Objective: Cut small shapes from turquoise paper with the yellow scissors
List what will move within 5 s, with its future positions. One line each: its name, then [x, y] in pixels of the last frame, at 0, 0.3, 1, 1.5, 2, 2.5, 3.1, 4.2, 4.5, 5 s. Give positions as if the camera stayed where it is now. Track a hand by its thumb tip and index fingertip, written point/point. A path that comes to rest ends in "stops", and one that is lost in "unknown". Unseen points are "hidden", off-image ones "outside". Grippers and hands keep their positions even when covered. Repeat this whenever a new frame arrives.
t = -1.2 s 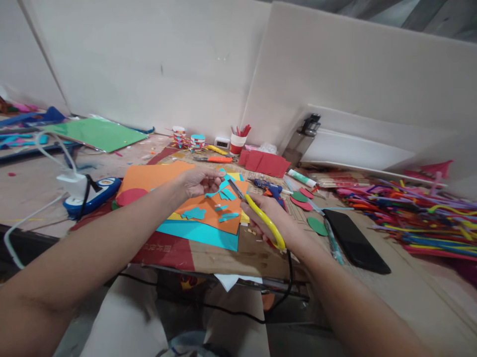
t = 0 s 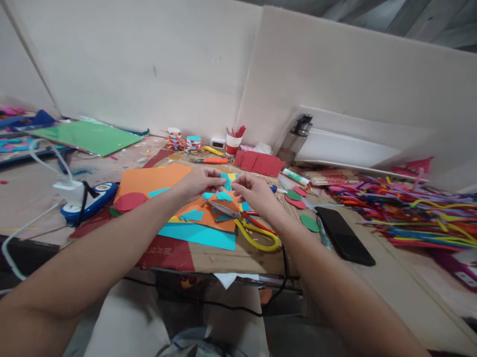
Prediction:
small turquoise paper piece: [227, 181] [227, 183] [226, 193] [223, 200] [227, 184] [231, 184] [228, 178] [228, 175] [232, 177] [232, 186]
left hand: [228, 182]/[225, 182] [227, 185]/[224, 183] [228, 192]/[222, 193] [222, 213]/[217, 214] [226, 183]/[220, 187] [235, 185]/[228, 189] [230, 173]/[226, 179] [231, 174]/[226, 176] [233, 177]/[226, 179] [234, 182]/[232, 182]
right hand: [233, 185]/[235, 189] [230, 185]/[234, 188] [233, 196]/[232, 198] [229, 201]/[233, 203] [234, 193]/[235, 191] [231, 186]/[235, 187] [231, 183]/[234, 189] [233, 180]/[236, 184] [237, 179]/[241, 183] [241, 185]/[244, 188]

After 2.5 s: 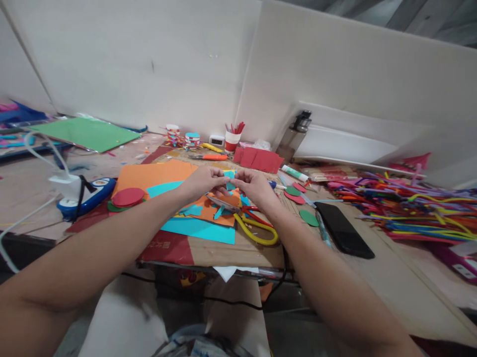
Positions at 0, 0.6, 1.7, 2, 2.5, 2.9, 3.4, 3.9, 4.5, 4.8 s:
small turquoise paper piece: [230, 178] [226, 173] [227, 169] [231, 171] [231, 180] [232, 179] [231, 183] [233, 181] [213, 151] [208, 149]
left hand: [234, 179]/[227, 184] [229, 167]/[225, 174] [229, 167]/[225, 170] [232, 171]/[224, 173] [233, 176]/[231, 177] [233, 177]/[229, 180] [234, 183]/[230, 187] [234, 180]/[229, 185] [212, 151]/[208, 154] [208, 149]/[203, 152]
right hand: [230, 180]/[234, 182] [230, 178]/[233, 183] [232, 174]/[235, 178] [236, 173]/[240, 177] [240, 179]/[243, 182] [238, 177]/[242, 181] [235, 180]/[238, 183] [235, 176]/[239, 180] [251, 213]/[248, 210] [255, 223]/[244, 212]

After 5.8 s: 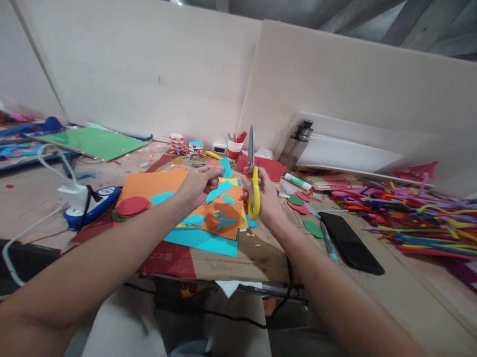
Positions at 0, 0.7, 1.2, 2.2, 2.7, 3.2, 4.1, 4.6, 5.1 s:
yellow-handled scissors: [253, 176] [237, 193] [237, 194] [237, 194] [235, 194] [234, 194] [236, 196] [236, 198] [238, 201]
small turquoise paper piece: [226, 168] [212, 155] [213, 156] [214, 157] [214, 157] [214, 158] [218, 163] [221, 169] [220, 174]
left hand: [225, 168]/[219, 173] [212, 156]/[206, 161] [212, 157]/[209, 160] [213, 157]/[210, 161] [213, 158]/[209, 161] [214, 159]/[209, 163] [217, 164]/[213, 169] [219, 170]/[215, 173] [220, 173]/[216, 176]
right hand: [241, 177]/[244, 173] [226, 196]/[229, 200] [225, 195]/[228, 200] [224, 196]/[227, 200] [224, 197]/[226, 201] [224, 197]/[227, 203] [224, 198]/[229, 204] [224, 201]/[230, 206] [225, 203]/[232, 209]

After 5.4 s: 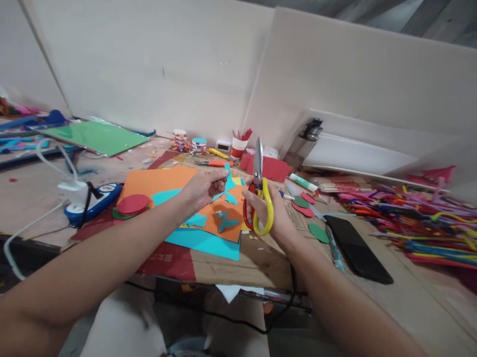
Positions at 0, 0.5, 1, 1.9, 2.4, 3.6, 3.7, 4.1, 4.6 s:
yellow-handled scissors: [259, 185] [262, 180] [261, 183] [249, 188] [243, 194] stops
small turquoise paper piece: [228, 177] [242, 182] [243, 183] [226, 170] [221, 165] [223, 168] stops
left hand: [228, 171]/[222, 176] [241, 183]/[237, 188] [242, 182]/[238, 187] [228, 167]/[223, 171] [221, 160]/[217, 165] [223, 166]/[222, 166] stops
right hand: [241, 188]/[247, 184] [244, 186]/[251, 177] [241, 190]/[249, 181] [238, 193]/[240, 191] [234, 199]/[238, 203] stops

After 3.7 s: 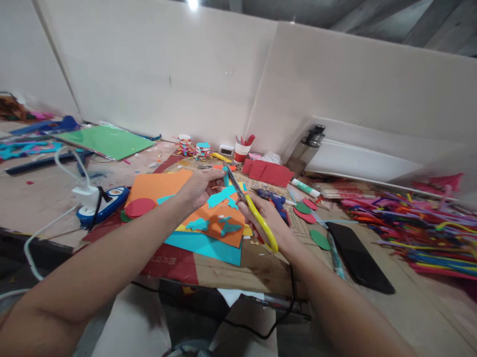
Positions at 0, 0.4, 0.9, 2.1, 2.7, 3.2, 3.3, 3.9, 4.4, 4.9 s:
yellow-handled scissors: [248, 200] [248, 201] [248, 201] [264, 186] [268, 187] [251, 199] [250, 199] [249, 202] [249, 202] [264, 191]
small turquoise paper piece: [227, 176] [227, 176] [226, 177] [244, 199] [242, 191] [224, 172] [223, 171] [224, 172] [223, 171] [233, 185]
left hand: [226, 173]/[226, 174] [226, 173]/[224, 174] [226, 174]/[224, 176] [241, 206]/[241, 204] [244, 192]/[237, 195] [224, 173]/[222, 172] [222, 172]/[220, 171] [221, 171]/[221, 170] [221, 172]/[221, 171] [236, 189]/[231, 190]
right hand: [236, 206]/[242, 212] [236, 207]/[244, 213] [236, 206]/[242, 212] [246, 196]/[255, 184] [248, 193]/[257, 185] [241, 204]/[244, 206] [239, 204]/[244, 209] [237, 204]/[246, 214] [238, 206]/[244, 213] [248, 194]/[251, 189]

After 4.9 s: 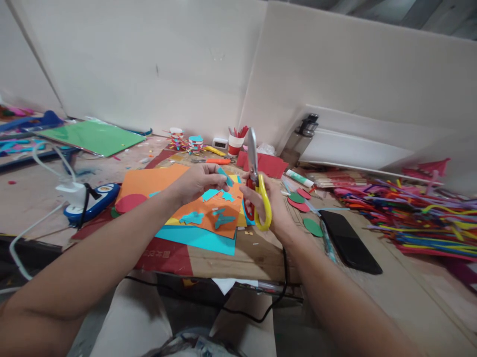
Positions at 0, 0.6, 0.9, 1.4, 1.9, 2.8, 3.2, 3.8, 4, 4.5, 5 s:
small turquoise paper piece: [225, 177] [232, 196] [234, 191] [236, 196] [236, 196] [234, 198] [228, 195] [227, 194] [225, 186] [237, 185] [238, 187]
left hand: [228, 180]/[223, 181] [235, 204]/[233, 202] [236, 193]/[232, 195] [236, 197]/[231, 199] [234, 199]/[227, 202] [233, 204]/[229, 205] [225, 191]/[226, 192] [220, 192]/[222, 193] [222, 185]/[223, 187] [236, 187]/[232, 185] [239, 188]/[234, 191]
right hand: [240, 184]/[243, 180] [232, 193]/[238, 176] [240, 186]/[249, 177] [239, 193]/[244, 181] [242, 192]/[246, 179] [236, 194]/[238, 183] [240, 192]/[240, 181] [240, 194]/[240, 182] [240, 190]/[242, 179] [242, 177]/[250, 170] [238, 180]/[242, 170]

